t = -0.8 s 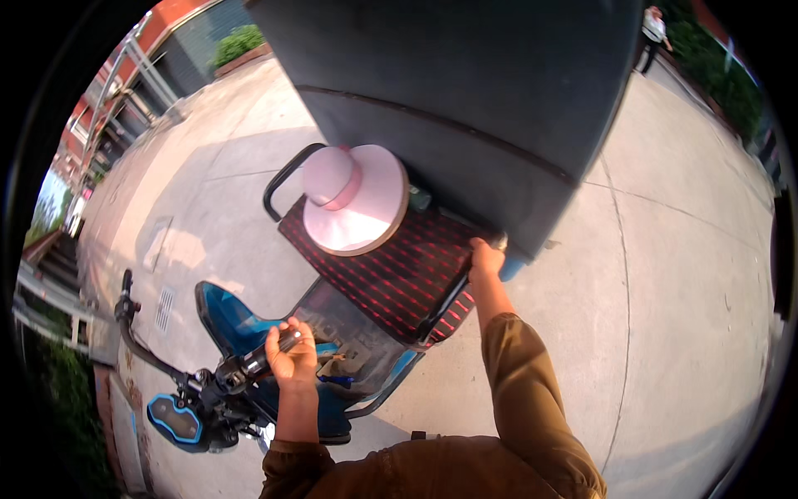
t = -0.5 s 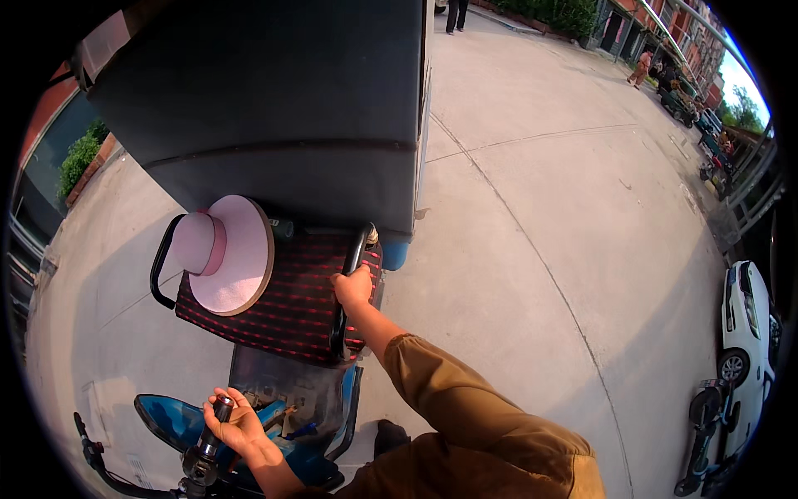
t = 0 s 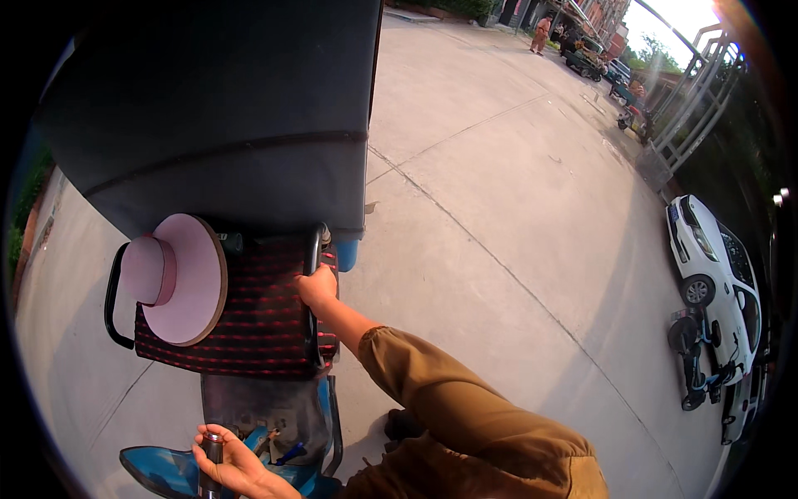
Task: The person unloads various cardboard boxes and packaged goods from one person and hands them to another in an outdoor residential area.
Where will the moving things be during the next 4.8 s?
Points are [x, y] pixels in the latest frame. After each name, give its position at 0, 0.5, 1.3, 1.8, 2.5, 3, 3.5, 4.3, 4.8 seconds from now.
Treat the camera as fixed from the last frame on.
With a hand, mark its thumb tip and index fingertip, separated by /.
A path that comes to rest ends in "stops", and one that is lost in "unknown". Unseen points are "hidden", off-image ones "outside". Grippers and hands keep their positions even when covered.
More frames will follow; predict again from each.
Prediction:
blue electric tricycle with gray cargo box: [249, 262] [262, 273] [249, 294] [252, 308] [244, 326] [251, 342] [248, 356] [256, 369] [266, 388]
left hand: [191, 442]/[194, 436] [186, 452]/[190, 450] [179, 450]/[182, 446] [191, 456]/[193, 452] [205, 491]/[208, 489] outside outside outside outside
right hand: [299, 279]/[315, 276] [300, 295]/[316, 293] [293, 318]/[307, 314] [293, 327]/[305, 326] [286, 337]/[299, 336] [294, 343]/[307, 339] [284, 342]/[304, 333] [295, 365]/[326, 346] [293, 359]/[319, 346]

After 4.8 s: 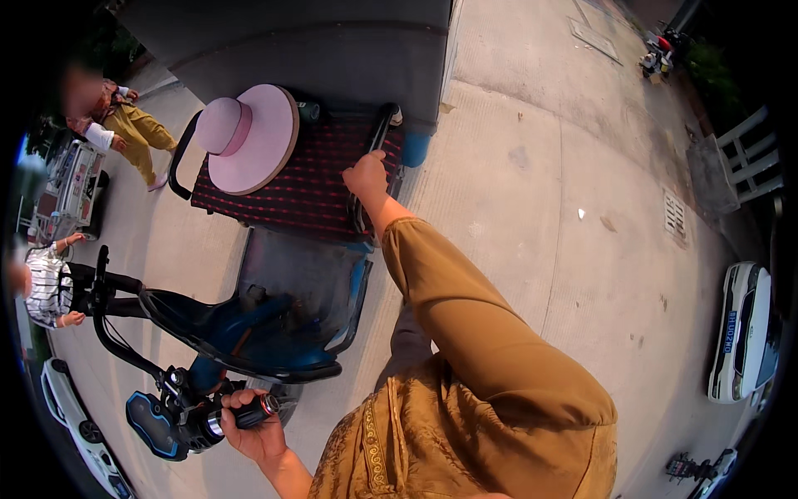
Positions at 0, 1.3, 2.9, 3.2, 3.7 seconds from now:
blue electric tricycle with gray cargo box: [320, 150] [295, 200] [240, 246] [242, 242] [309, 165]
left hand: [223, 411]/[225, 402] [225, 416]/[228, 412] [202, 331]/[215, 322] [199, 335]/[213, 322] [278, 231]/[289, 244]
right hand: [352, 168]/[379, 157] [347, 176]/[378, 167] [344, 186]/[361, 185] [433, 187]/[452, 184] [497, 126]/[504, 130]

